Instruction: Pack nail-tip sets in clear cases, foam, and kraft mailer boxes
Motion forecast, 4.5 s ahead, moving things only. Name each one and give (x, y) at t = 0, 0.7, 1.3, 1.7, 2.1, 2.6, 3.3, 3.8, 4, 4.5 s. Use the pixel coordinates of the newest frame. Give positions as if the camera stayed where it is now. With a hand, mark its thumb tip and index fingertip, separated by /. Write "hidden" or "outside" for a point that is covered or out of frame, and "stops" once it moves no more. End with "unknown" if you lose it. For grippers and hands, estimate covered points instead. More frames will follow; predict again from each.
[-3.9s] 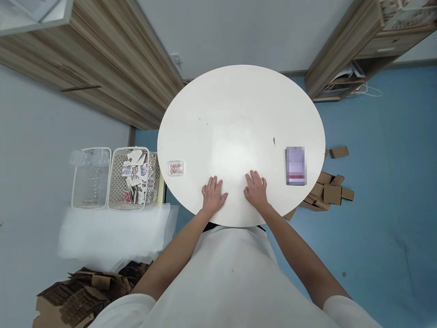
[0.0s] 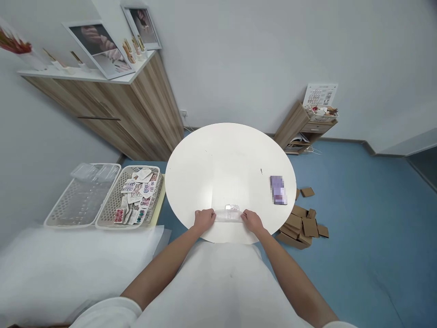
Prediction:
white foam wrapping sheet: (229, 195) (231, 191) (227, 214) (227, 212) (228, 207) (224, 205) (223, 205) (225, 208) (226, 208) (226, 203)
left hand: (214, 214)/(214, 219) (227, 223)/(231, 214) (221, 241)/(225, 233) (220, 236)/(223, 234) (220, 227)/(223, 222) (213, 214)/(213, 216) (219, 226)/(220, 213) (224, 231)/(225, 218) (222, 223)/(223, 213) (213, 207)/(211, 210)
right hand: (244, 216)/(245, 220) (240, 216)/(242, 209) (231, 241)/(230, 233) (233, 239)/(231, 232) (234, 227)/(231, 222) (234, 214)/(231, 212) (229, 223)/(229, 215) (232, 231)/(229, 220) (231, 223)/(230, 217) (239, 207)/(239, 209)

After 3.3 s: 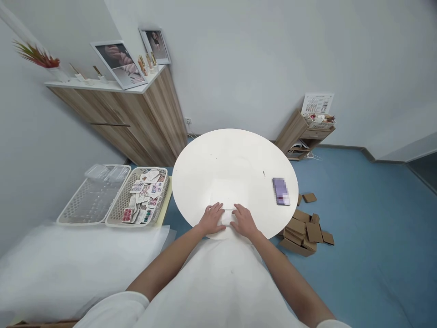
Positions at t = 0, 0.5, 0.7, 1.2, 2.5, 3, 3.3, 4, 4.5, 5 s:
white foam wrapping sheet: (227, 206) (230, 209) (230, 208) (230, 204) (235, 212) (232, 210) (230, 208) (224, 211) (222, 214) (228, 212)
left hand: (224, 225)/(225, 212) (229, 229)/(230, 217) (227, 222)/(228, 212) (218, 207)/(216, 210) (228, 228)/(234, 215) (228, 226)/(235, 216) (228, 226)/(234, 213) (217, 225)/(208, 214) (216, 220)/(213, 224) (229, 229)/(229, 229)
right hand: (234, 222)/(233, 214) (236, 230)/(234, 220) (236, 222)/(235, 217) (243, 207)/(243, 209) (247, 219)/(250, 214) (242, 214)/(242, 210) (235, 218)/(234, 212) (232, 224)/(232, 214) (229, 223)/(229, 219) (232, 222)/(229, 219)

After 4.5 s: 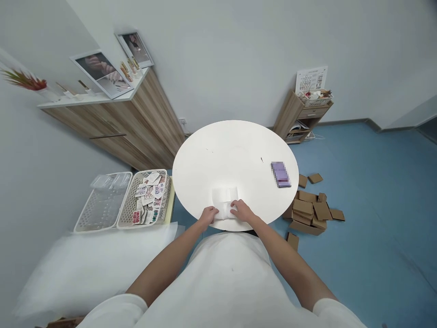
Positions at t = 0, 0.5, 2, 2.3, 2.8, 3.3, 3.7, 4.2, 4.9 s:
white foam wrapping sheet: (225, 204) (230, 201) (230, 206) (230, 202) (231, 203) (232, 203) (228, 199) (195, 186) (189, 180)
left hand: (219, 210)/(216, 214) (233, 217)/(232, 217) (231, 216)/(231, 207) (226, 208)/(227, 204) (227, 206)/(224, 203) (226, 207)/(222, 205) (223, 207)/(221, 203) (193, 196)/(189, 191) (188, 192)/(184, 184)
right hand: (232, 212)/(232, 208) (235, 210)/(232, 207) (235, 216)/(232, 213) (235, 206)/(234, 206) (236, 208)/(235, 197) (240, 215)/(239, 202) (233, 209)/(232, 200) (197, 198)/(199, 188) (188, 191)/(193, 181)

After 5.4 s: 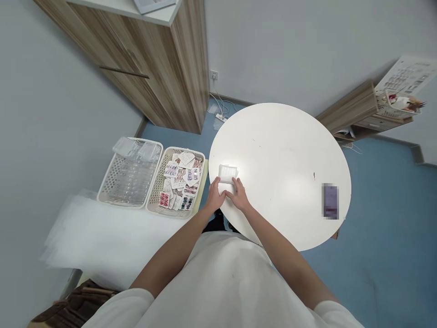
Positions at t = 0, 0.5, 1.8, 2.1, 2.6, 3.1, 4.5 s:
kraft mailer box: outside outside outside outside outside outside (130, 327)
left hand: (224, 191)/(220, 178) (224, 191)/(217, 177) outside outside outside outside outside
right hand: (226, 192)/(233, 178) (231, 197)/(239, 181) (171, 304)/(170, 287) outside outside outside outside/(161, 306)

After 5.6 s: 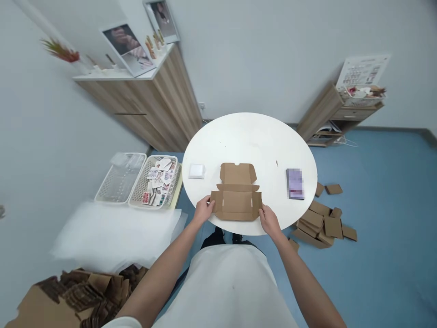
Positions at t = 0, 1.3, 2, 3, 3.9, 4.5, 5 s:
kraft mailer box: (238, 193) (237, 188) (234, 188) (231, 200) stops
left hand: (214, 202)/(216, 198) (226, 218)/(231, 201) (225, 209)/(231, 186) (209, 209)/(210, 204) (213, 210)/(213, 206) (214, 229)/(220, 197) (215, 232)/(219, 197)
right hand: (262, 210)/(257, 206) (257, 177)/(261, 175) (253, 185)/(255, 179) (238, 225)/(239, 199) (234, 234)/(236, 201) (234, 232)/(238, 201) (248, 212)/(247, 211)

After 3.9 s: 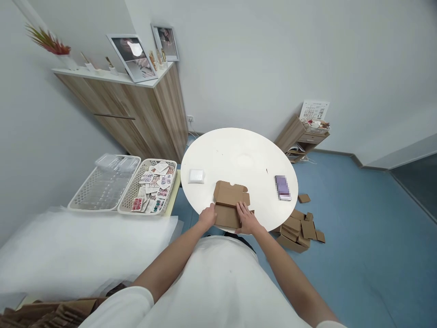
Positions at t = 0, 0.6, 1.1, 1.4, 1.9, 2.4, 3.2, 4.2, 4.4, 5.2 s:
kraft mailer box: (230, 206) (230, 205) (231, 205) (230, 205) (231, 204) (232, 204) (249, 181) stops
left hand: (215, 214)/(214, 210) (218, 231)/(221, 201) (220, 233)/(221, 200) (221, 233)/(220, 201) (226, 229)/(221, 204) (220, 212)/(218, 211) (241, 191)/(240, 189) (236, 200)/(228, 194) (230, 202)/(224, 196) (190, 181)/(185, 177)
right hand: (237, 235)/(237, 203) (237, 233)/(239, 203) (249, 212)/(246, 213) (242, 220)/(243, 220) (242, 219)/(246, 219) (246, 218)/(247, 214) (264, 196)/(261, 193) (264, 201)/(264, 197) (264, 206)/(265, 202) (210, 188)/(212, 184)

